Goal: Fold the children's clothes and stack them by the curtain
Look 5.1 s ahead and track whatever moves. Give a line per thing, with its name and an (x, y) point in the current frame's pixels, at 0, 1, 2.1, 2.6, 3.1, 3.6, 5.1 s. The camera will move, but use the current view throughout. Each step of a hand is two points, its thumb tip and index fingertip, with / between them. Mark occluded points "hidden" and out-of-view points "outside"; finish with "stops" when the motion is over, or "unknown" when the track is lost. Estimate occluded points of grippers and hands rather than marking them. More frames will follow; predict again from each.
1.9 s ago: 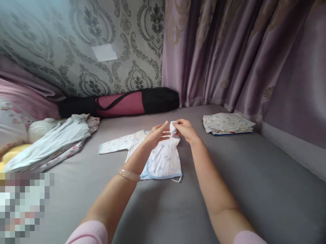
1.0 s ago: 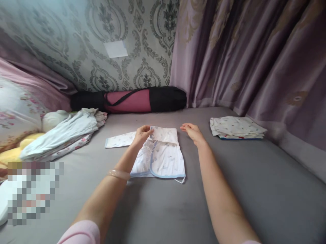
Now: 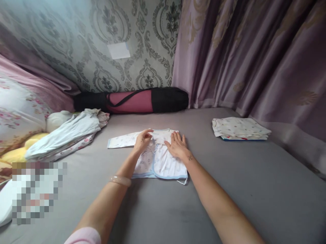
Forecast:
left hand: (152, 137)/(154, 133) (158, 144)/(159, 137) (133, 140)/(132, 134) (111, 141)/(108, 139) (112, 143)/(108, 145) (110, 136)/(109, 139) (140, 136)/(144, 132)
right hand: (165, 141)/(172, 134) (162, 143)/(163, 135) (159, 143)/(159, 135) (150, 146)/(153, 138) (135, 140)/(138, 133) (136, 141)/(139, 133) (160, 135)/(159, 134)

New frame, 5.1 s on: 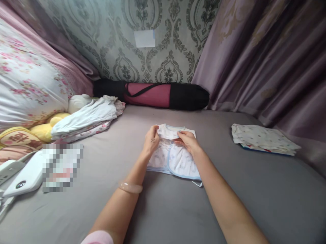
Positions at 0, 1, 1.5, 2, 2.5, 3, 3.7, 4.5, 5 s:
left hand: (157, 131)/(161, 127) (155, 136)/(157, 134) (156, 138)/(158, 138) (155, 138)/(159, 138) (148, 133)/(150, 131) (148, 134)/(150, 132) (159, 139)/(164, 136) (160, 142)/(164, 140) (156, 154)/(158, 152)
right hand: (177, 132)/(176, 131) (163, 134)/(161, 129) (160, 137)/(166, 130) (176, 139)/(182, 132) (154, 135)/(157, 127) (161, 135)/(163, 127) (178, 141)/(178, 133) (204, 187)/(199, 189) (195, 184)/(190, 183)

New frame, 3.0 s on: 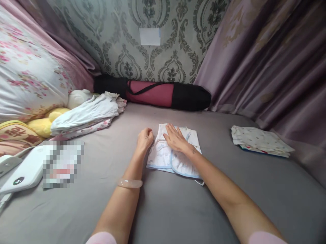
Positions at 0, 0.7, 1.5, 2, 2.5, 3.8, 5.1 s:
white baby shirt with blue trim: (175, 150) (175, 150) (175, 150) (175, 150) (176, 151) (178, 141) (178, 136)
left hand: (151, 132)/(152, 130) (161, 137)/(166, 136) (163, 141)/(166, 139) (159, 153)/(161, 150) (145, 168)/(153, 165) (153, 141)/(155, 140) (160, 128)/(163, 127)
right hand: (164, 134)/(166, 126) (180, 140)/(180, 133) (207, 186)/(201, 188) (199, 182)/(193, 182) (214, 181)/(202, 177) (209, 150)/(203, 148) (194, 129)/(191, 128)

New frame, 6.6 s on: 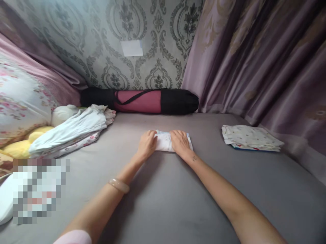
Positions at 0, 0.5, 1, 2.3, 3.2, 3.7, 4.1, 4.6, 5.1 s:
left hand: (156, 137)/(157, 133) (161, 144)/(160, 137) (158, 145)/(157, 137) (152, 141)/(153, 135) (149, 138)/(151, 133) (145, 137)/(148, 132) (143, 134)/(146, 131) (144, 134)/(148, 132) (154, 141)/(155, 136)
right hand: (173, 137)/(170, 136) (166, 146)/(166, 138) (174, 142)/(175, 135) (177, 142)/(178, 134) (162, 143)/(162, 137) (153, 141)/(154, 134) (149, 140)/(150, 133) (147, 142)/(147, 134) (161, 143)/(161, 136)

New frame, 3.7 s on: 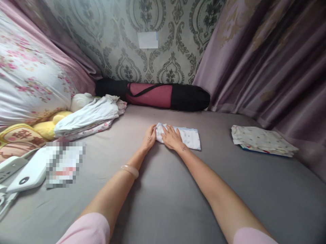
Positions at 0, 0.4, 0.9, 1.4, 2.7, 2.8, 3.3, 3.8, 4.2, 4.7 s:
left hand: (155, 129)/(157, 125) (153, 126)/(155, 124) (154, 127)/(158, 125) (162, 135)/(163, 130) (162, 128)/(163, 124) (162, 128)/(164, 125) (164, 126)/(164, 126) (164, 121)/(161, 120) (157, 132)/(161, 132) (153, 149)/(160, 149)
right hand: (162, 134)/(163, 127) (158, 133)/(159, 127) (156, 134)/(156, 127) (169, 136)/(170, 130) (195, 133)/(192, 129) (194, 133)/(192, 128) (194, 132)/(193, 127) (201, 131)/(195, 126) (200, 137)/(193, 135) (202, 153)/(193, 152)

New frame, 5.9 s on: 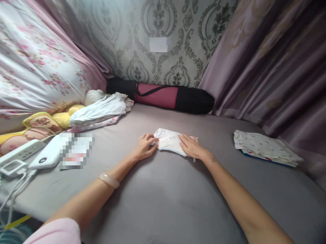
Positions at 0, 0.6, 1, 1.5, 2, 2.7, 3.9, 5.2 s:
left hand: (157, 145)/(159, 140) (156, 145)/(158, 140) (154, 144)/(156, 137) (149, 138)/(151, 132) (153, 141)/(156, 137) (156, 145)/(159, 141) (160, 139)/(155, 139) unknown
right hand: (180, 143)/(178, 136) (167, 140)/(166, 133) (158, 136)/(160, 128) (151, 136)/(155, 129) (163, 137)/(164, 129) (175, 141)/(178, 134) (202, 143)/(198, 141) (198, 148)/(197, 142)

